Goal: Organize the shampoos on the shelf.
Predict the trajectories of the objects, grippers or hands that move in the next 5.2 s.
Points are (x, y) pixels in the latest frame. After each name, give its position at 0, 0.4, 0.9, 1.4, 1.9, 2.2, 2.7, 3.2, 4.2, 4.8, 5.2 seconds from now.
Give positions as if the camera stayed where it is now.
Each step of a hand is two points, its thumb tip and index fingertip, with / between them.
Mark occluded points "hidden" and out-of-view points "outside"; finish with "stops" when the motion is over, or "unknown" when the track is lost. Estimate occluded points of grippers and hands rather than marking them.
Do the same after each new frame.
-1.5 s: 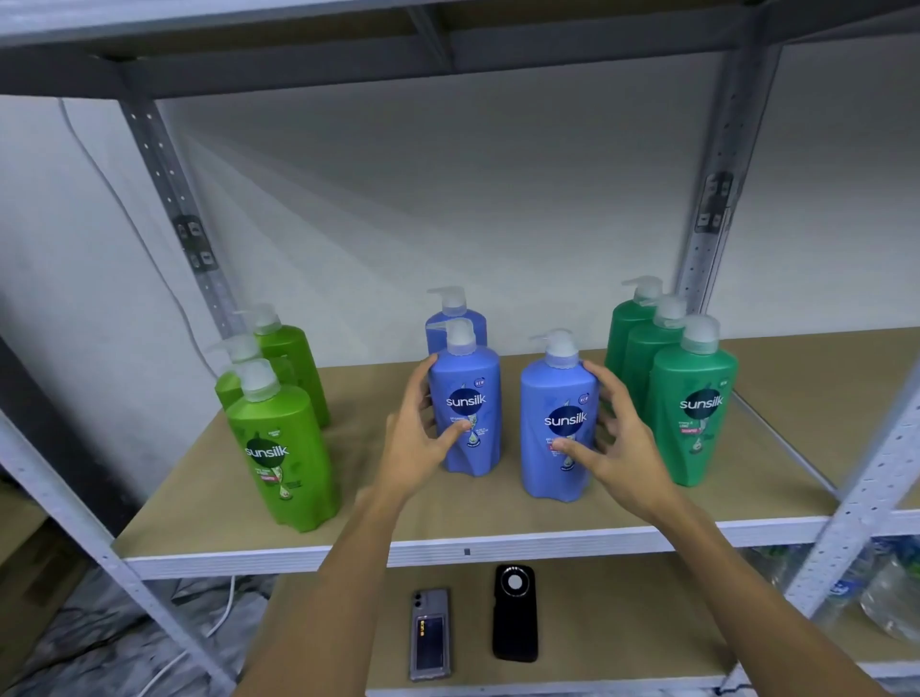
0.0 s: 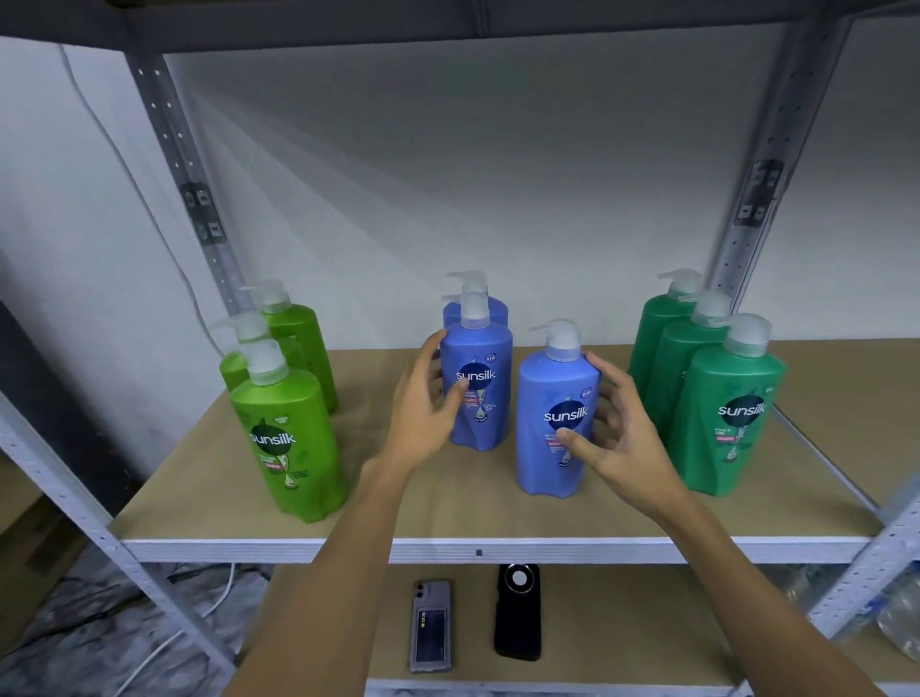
blue Sunsilk shampoo bottle: (476, 378) (455, 345) stops
blue Sunsilk shampoo bottle: (555, 420) (487, 418) (477, 416) (482, 411) stops
lime green Sunsilk shampoo bottle: (289, 441) (289, 441) (289, 441) (289, 441) (289, 441) (289, 441) (279, 442) (329, 419) (340, 417) (329, 417) (331, 418)
lime green Sunsilk shampoo bottle: (239, 371) (239, 371) (239, 371) (239, 371) (239, 371) (239, 371) (239, 371) (258, 400) (247, 433) stops
left hand: (462, 383)/(443, 336) (410, 348)/(445, 336) (408, 347)/(442, 337) (414, 412)/(417, 373) (246, 456)/(233, 413) (209, 432)/(181, 378) (211, 401)/(194, 358) (262, 383)/(205, 308) (235, 412)/(198, 342) (190, 345)/(197, 340) (195, 344)/(203, 343)
right hand: (557, 439)/(582, 361) (492, 435)/(516, 364) (478, 432)/(504, 363) (498, 422)/(522, 371) (358, 463)/(377, 393) (274, 450)/(307, 356) (257, 438)/(278, 342) (316, 414)/(327, 325) (328, 402)/(336, 325) (300, 333)/(301, 329) (300, 333)/(302, 329)

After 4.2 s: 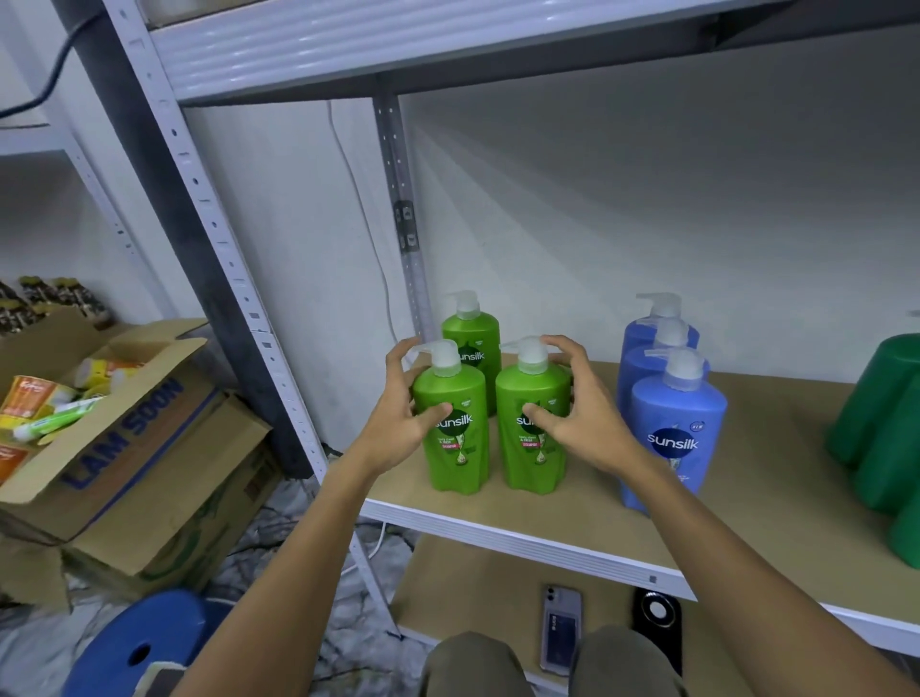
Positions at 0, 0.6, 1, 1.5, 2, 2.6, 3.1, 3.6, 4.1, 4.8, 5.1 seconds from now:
lime green Sunsilk shampoo bottle: (533, 423) (527, 422) (528, 423) (529, 423) (530, 421) (532, 421) (530, 421) (531, 420) (520, 422) (440, 421) (437, 418)
lime green Sunsilk shampoo bottle: (454, 424) (455, 421) (458, 420) (461, 419) (458, 419) (452, 403) (455, 389) (459, 384) (460, 383) (461, 352) (461, 352)
left hand: (446, 405)/(424, 343) (420, 345)/(425, 341) (424, 345)/(429, 345) (429, 343)/(434, 342) (460, 392)/(444, 359) (450, 402)/(434, 352) (449, 389)/(438, 341) (452, 388)/(440, 340) (436, 369)/(434, 344) (387, 370)/(409, 363) (389, 374)/(409, 367)
right hand: (525, 407)/(541, 339) (510, 343)/(510, 340) (509, 344)/(510, 340) (513, 346)/(512, 341) (517, 402)/(537, 333) (525, 427)/(547, 362) (524, 427)/(548, 363) (525, 429)/(549, 364) (530, 435)/(539, 372) (441, 431)/(455, 370) (436, 425)/(451, 365)

